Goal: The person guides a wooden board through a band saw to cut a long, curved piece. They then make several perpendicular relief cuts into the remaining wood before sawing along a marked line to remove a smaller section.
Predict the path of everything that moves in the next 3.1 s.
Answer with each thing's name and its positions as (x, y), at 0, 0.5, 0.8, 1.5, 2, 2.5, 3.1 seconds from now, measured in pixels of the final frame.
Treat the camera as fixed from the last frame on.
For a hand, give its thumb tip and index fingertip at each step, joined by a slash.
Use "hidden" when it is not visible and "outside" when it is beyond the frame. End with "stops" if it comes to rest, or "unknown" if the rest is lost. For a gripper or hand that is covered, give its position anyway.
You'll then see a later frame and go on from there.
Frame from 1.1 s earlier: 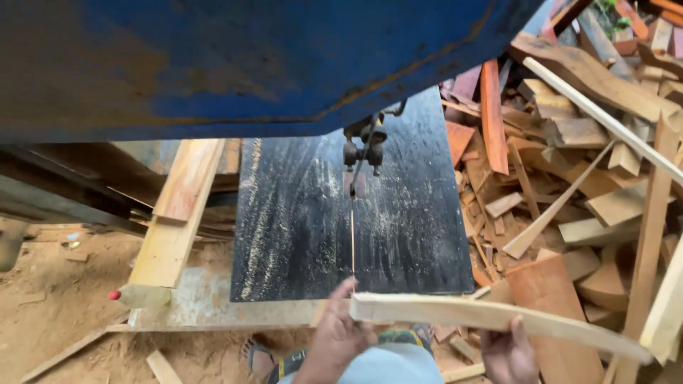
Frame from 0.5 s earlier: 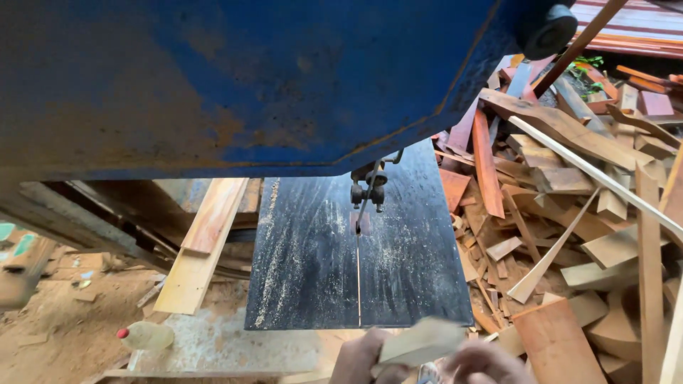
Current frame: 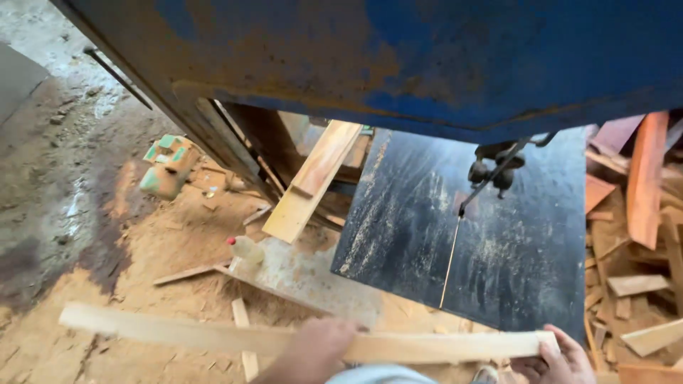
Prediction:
long curved pale wooden strip: (304, 341) (306, 212) (304, 204) (308, 189) stops
left hand: (351, 364)/(357, 332) (316, 235)/(326, 210) (307, 215)/(327, 197) (313, 199)/(329, 189) stops
right hand: (540, 335)/(541, 320) (477, 263)/(485, 245) (469, 255)/(475, 240) (471, 232)/(476, 219) stops

